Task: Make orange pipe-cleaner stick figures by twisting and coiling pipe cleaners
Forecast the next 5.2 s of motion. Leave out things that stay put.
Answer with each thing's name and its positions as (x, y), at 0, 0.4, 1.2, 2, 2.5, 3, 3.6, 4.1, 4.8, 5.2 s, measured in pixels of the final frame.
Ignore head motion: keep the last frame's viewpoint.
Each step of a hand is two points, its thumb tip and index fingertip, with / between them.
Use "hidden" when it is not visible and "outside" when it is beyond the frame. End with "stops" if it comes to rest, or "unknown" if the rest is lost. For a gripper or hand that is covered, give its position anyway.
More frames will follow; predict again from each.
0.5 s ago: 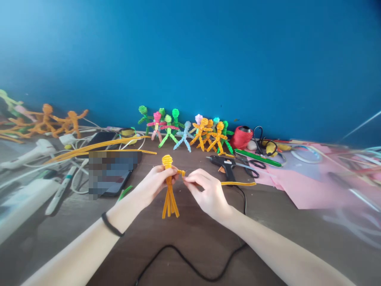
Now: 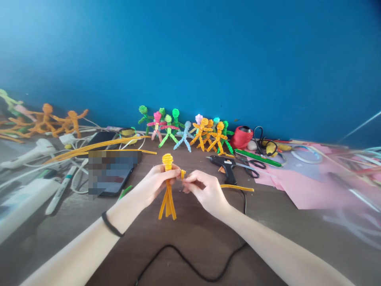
orange pipe-cleaner stick figure: (168, 181) (167, 183) (165, 183) (167, 186) (167, 189) (168, 183) (169, 182) (171, 181) (171, 183) (173, 184)
left hand: (182, 172)/(180, 174) (181, 177)/(178, 178) (181, 176)/(178, 178) (184, 180)/(181, 184) (184, 185)/(182, 187) (182, 174)/(179, 178) (180, 175)/(180, 175) (179, 170)/(177, 178) (183, 175)/(180, 181) (183, 178)/(181, 185)
right hand: (186, 185)/(184, 186) (187, 182)/(189, 180) (190, 175)/(191, 179) (186, 181)/(187, 184) (190, 179)/(191, 185) (184, 185)/(183, 189) (185, 182)/(190, 186) (185, 184)/(190, 188) (187, 182)/(190, 182) (191, 179)/(193, 181)

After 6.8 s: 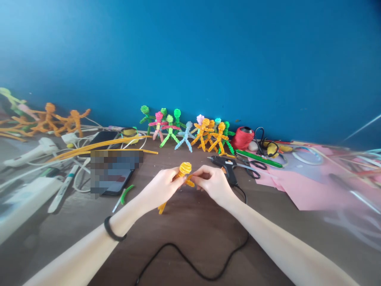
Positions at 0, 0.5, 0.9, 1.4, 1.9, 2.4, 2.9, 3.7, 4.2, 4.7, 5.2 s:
left hand: (186, 176)/(182, 187) (182, 177)/(181, 184) (184, 168)/(180, 178) (184, 168)/(180, 177) (181, 169)/(178, 179) (186, 176)/(183, 187) (182, 177)/(181, 185) (182, 172)/(183, 177) (181, 171)/(177, 181) (183, 174)/(181, 182) (178, 171)/(181, 174)
right hand: (191, 179)/(192, 181) (189, 182)/(188, 188) (186, 184)/(184, 183) (186, 183)/(192, 174) (187, 182)/(192, 175) (186, 184)/(183, 183) (190, 177)/(191, 180) (194, 170)/(192, 169) (187, 182)/(188, 181) (185, 187)/(181, 189) (185, 187)/(179, 184)

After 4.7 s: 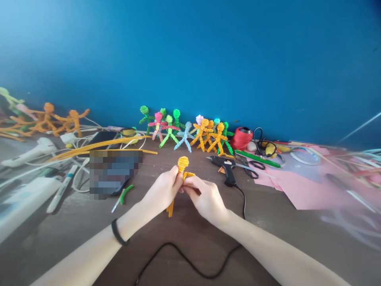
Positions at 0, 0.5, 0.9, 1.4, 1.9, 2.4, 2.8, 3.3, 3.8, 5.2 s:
left hand: (182, 174)/(180, 182) (178, 171)/(180, 174) (180, 174)/(183, 177) (185, 181)/(185, 186) (182, 178)/(182, 184) (184, 172)/(190, 172) (185, 170)/(190, 168) (182, 165)/(188, 165) (186, 171)/(186, 172) (190, 174)/(191, 176)
right hand: (185, 187)/(180, 189) (184, 187)/(178, 184) (188, 183)/(188, 179) (192, 176)/(193, 180) (194, 176)/(192, 180) (191, 186)/(179, 175) (195, 184)/(182, 176) (194, 179)/(185, 176) (191, 180)/(183, 179) (193, 177)/(190, 180)

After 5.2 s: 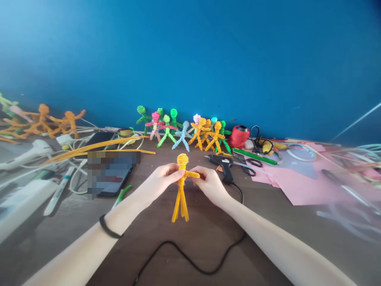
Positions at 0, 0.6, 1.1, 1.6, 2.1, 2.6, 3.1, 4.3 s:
left hand: (186, 172)/(188, 175) (190, 182)/(192, 178) (188, 182)/(186, 175) (188, 177)/(185, 170) (184, 174)/(184, 171) (183, 174)/(183, 173) (186, 174)/(186, 175) (186, 179)/(185, 179)
right hand: (190, 176)/(187, 178) (191, 172)/(188, 177) (192, 172)/(189, 176) (192, 170)/(190, 174) (184, 183)/(179, 183) (182, 187)/(179, 191) (184, 181)/(188, 189) (188, 173)/(185, 179)

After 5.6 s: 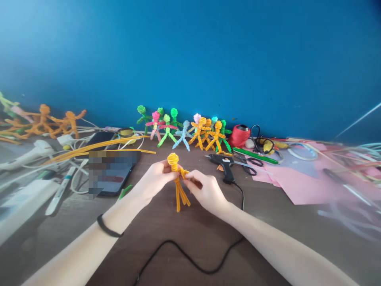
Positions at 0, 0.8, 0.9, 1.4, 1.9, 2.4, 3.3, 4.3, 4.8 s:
orange pipe-cleaner stick figure: (177, 178) (177, 180) (178, 181) (177, 183) (176, 188) (175, 183) (174, 180) (175, 187) (174, 187)
left hand: (182, 174)/(182, 169) (184, 173)/(181, 167) (185, 176)/(183, 171) (183, 174)/(183, 175) (186, 179)/(183, 179) (182, 174)/(177, 173) (180, 168)/(177, 166) (188, 179)/(184, 173) (184, 179)/(184, 181)
right hand: (186, 182)/(184, 182) (187, 180)/(183, 186) (188, 179)/(188, 188) (191, 177)/(186, 179) (190, 174)/(187, 178) (188, 178)/(180, 180) (185, 182)/(184, 184) (188, 184)/(185, 185) (191, 175)/(190, 180)

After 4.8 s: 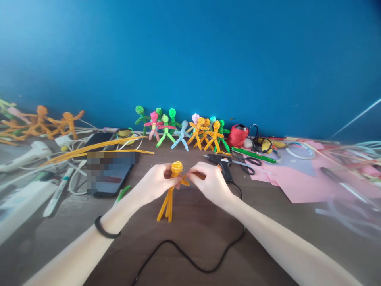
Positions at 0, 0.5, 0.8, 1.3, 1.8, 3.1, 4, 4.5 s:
left hand: (182, 179)/(182, 181) (179, 174)/(177, 175) (178, 171)/(177, 170) (179, 172)/(178, 172) (183, 181)/(182, 182) (179, 171)/(177, 171) (180, 174)/(181, 174) (181, 179)/(181, 181)
right hand: (188, 175)/(188, 180) (185, 180)/(183, 183) (183, 184)/(183, 189) (181, 184)/(181, 187) (186, 182)/(188, 183) (188, 175)/(181, 175) (183, 181)/(184, 187) (187, 179)/(186, 181)

